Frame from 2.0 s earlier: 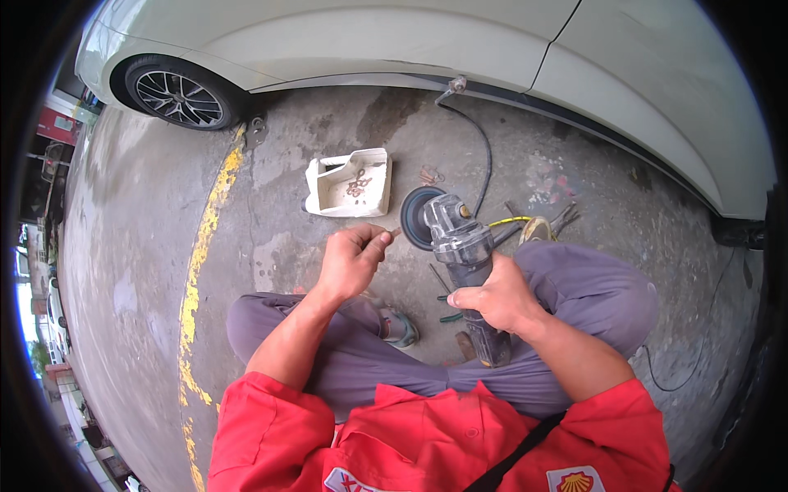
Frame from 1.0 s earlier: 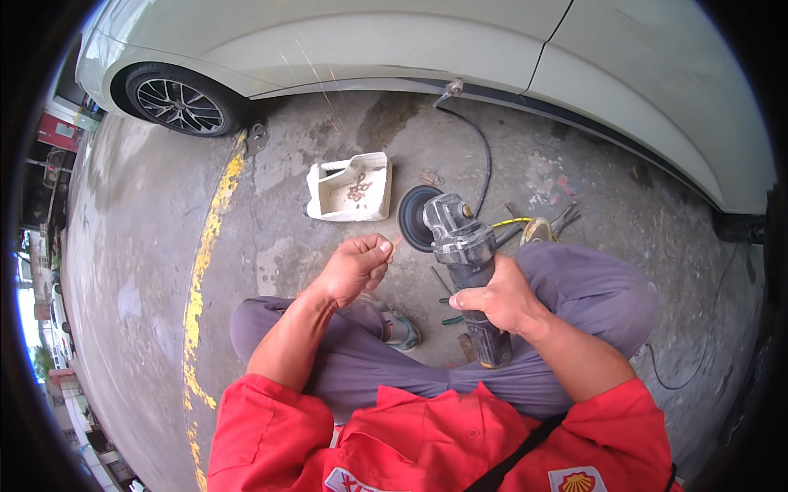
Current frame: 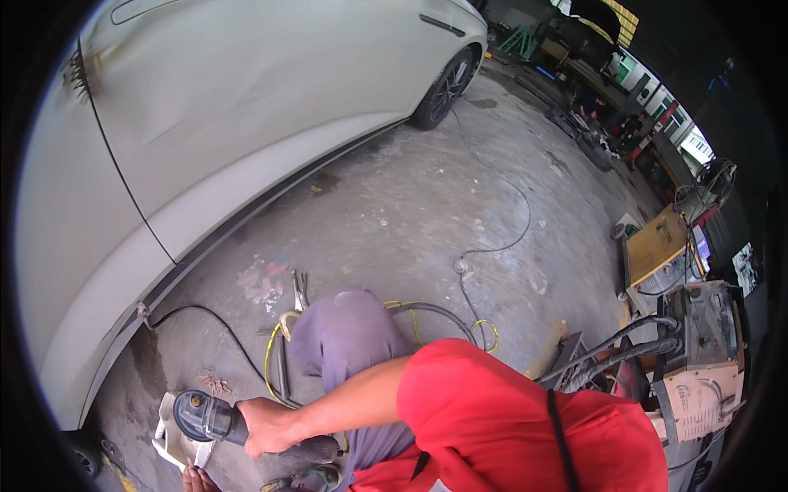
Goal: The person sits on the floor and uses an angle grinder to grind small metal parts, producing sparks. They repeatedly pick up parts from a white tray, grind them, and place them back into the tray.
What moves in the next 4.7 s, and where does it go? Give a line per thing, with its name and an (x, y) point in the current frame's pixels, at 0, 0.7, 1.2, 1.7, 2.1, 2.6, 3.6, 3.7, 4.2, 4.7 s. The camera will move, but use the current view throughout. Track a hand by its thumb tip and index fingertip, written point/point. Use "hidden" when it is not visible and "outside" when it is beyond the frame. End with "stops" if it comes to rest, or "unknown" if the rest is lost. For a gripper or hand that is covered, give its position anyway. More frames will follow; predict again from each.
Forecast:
angle grinder: (232, 424) (265, 430) (262, 430) (264, 432) (262, 432) (261, 433) (262, 432) (264, 427) (281, 385) (295, 371)
small copper pull tab: (201, 464) (218, 451) (217, 450) (221, 456) (223, 456) (221, 456) (211, 457) (209, 456) (198, 453) (191, 450)
left hand: (195, 472)/(188, 464) (214, 462)/(219, 458) (213, 461)/(215, 457) (213, 463)/(220, 462) (215, 465)/(221, 467) (215, 465)/(220, 464) (211, 469)/(208, 465) (208, 468)/(208, 462) (181, 441)/(186, 442) (230, 391)/(225, 395)
right hand: (254, 450)/(249, 427) (282, 458)/(272, 437) (278, 458)/(268, 435) (280, 458)/(268, 435) (280, 460)/(269, 437) (279, 460)/(268, 440) (281, 460)/(270, 443) (282, 456)/(272, 438) (291, 417)/(284, 397) (300, 401)/(299, 388)

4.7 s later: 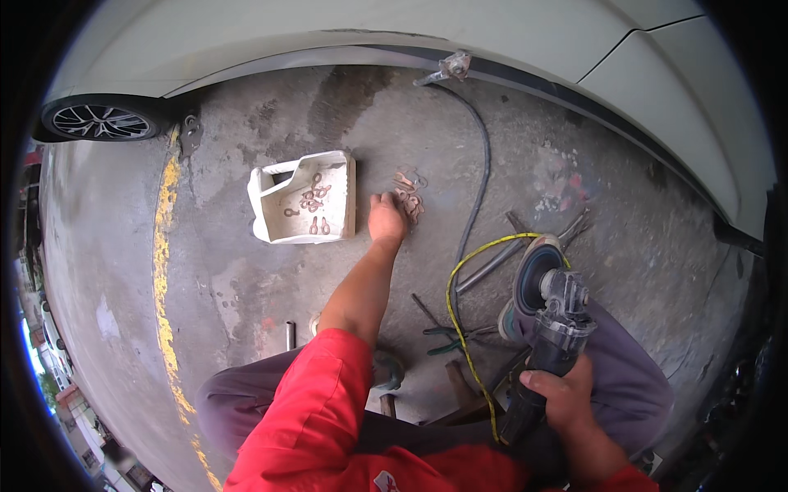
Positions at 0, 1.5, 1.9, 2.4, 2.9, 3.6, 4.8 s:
angle grinder: (555, 344) (468, 386) (469, 392) (470, 396) stops
left hand: (403, 205)/(392, 200) (356, 358)/(364, 364) (356, 357)/(365, 364) (347, 362)/(357, 369) (351, 364)/(362, 369) (351, 364)/(361, 367) (346, 367)/(344, 361)
right hand: (527, 375)/(535, 356) (448, 423)/(455, 389) (451, 426)/(456, 399) (450, 431)/(455, 404) (451, 437)/(455, 409) stops

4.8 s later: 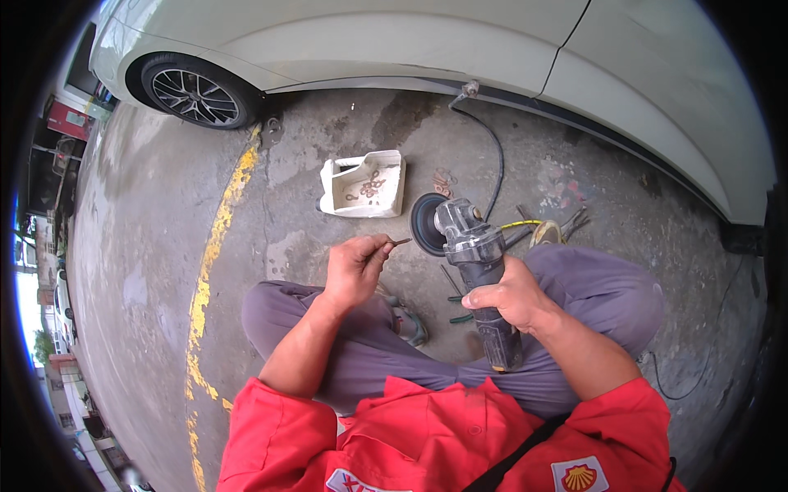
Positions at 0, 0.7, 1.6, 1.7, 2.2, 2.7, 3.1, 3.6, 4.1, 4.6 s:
left hand: (390, 248)/(389, 245) (393, 246)/(398, 256) (397, 250)/(400, 259) (392, 250)/(396, 258) (389, 249)/(388, 250) (390, 245)/(392, 253) (392, 247)/(394, 261) (393, 252)/(396, 265) (390, 247)/(401, 248) (382, 238)/(388, 232)

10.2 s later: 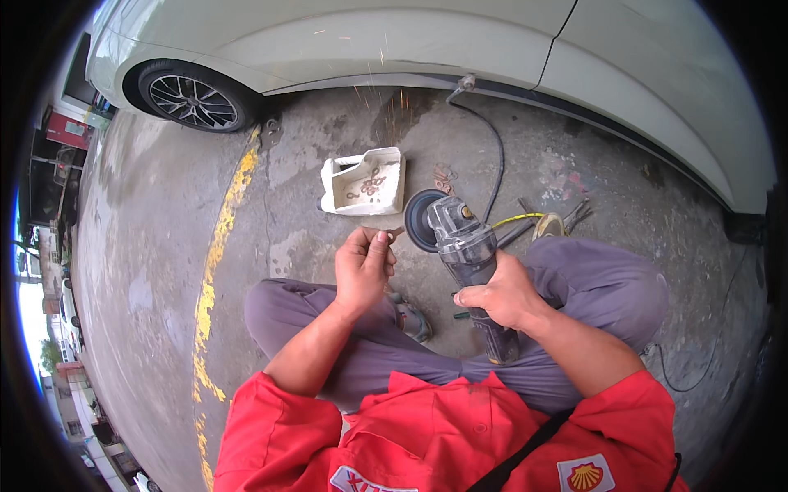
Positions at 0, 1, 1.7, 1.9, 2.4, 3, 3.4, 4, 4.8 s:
angle grinder: (472, 261) (479, 258) (482, 258) (481, 258) (479, 260) (512, 252) (539, 246) (544, 240) (500, 245)
left hand: (383, 233)/(388, 243) (388, 244)/(386, 251) (379, 235)/(390, 247) (383, 233)/(392, 248) (386, 233)/(390, 249) (384, 222)/(389, 235) (360, 182)/(358, 189) (445, 193)/(436, 196) (387, 224)/(396, 232)
right hand: (458, 295)/(466, 273) (463, 292)/(468, 267) (464, 291)/(471, 268) (465, 294)/(473, 269) (463, 295)/(470, 268) (490, 279)/(497, 255) (521, 271)/(526, 257) (523, 268)/(530, 258) (479, 279)/(487, 253)

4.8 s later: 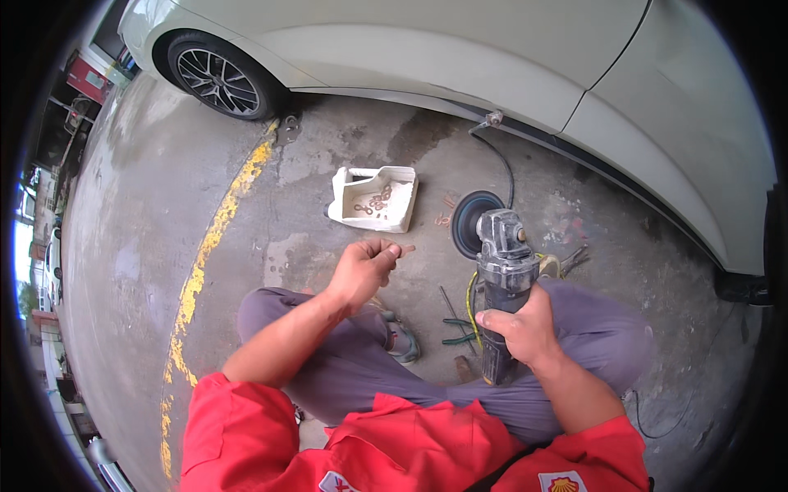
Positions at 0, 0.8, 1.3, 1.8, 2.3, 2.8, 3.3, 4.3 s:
angle grinder: (506, 284) (479, 297) (480, 299) (483, 300) (483, 299) (479, 299) stops
small copper pull tab: (405, 250) (410, 269) (409, 271) (409, 273) (409, 265) (406, 263) (400, 261) (408, 268)
left hand: (400, 247)/(405, 255) (402, 264)/(405, 268) (402, 265)/(405, 272) (405, 269)/(409, 276) (401, 267)/(402, 270) (396, 269)/(397, 267) (392, 266)/(397, 264) (400, 266)/(406, 269)
right hand: (483, 313)/(493, 290) (460, 330)/(473, 301) (460, 333)/(471, 306) (466, 333)/(471, 309) (465, 330)/(472, 307) (462, 331)/(466, 311) (462, 331)/(466, 309) (458, 328)/(469, 304)

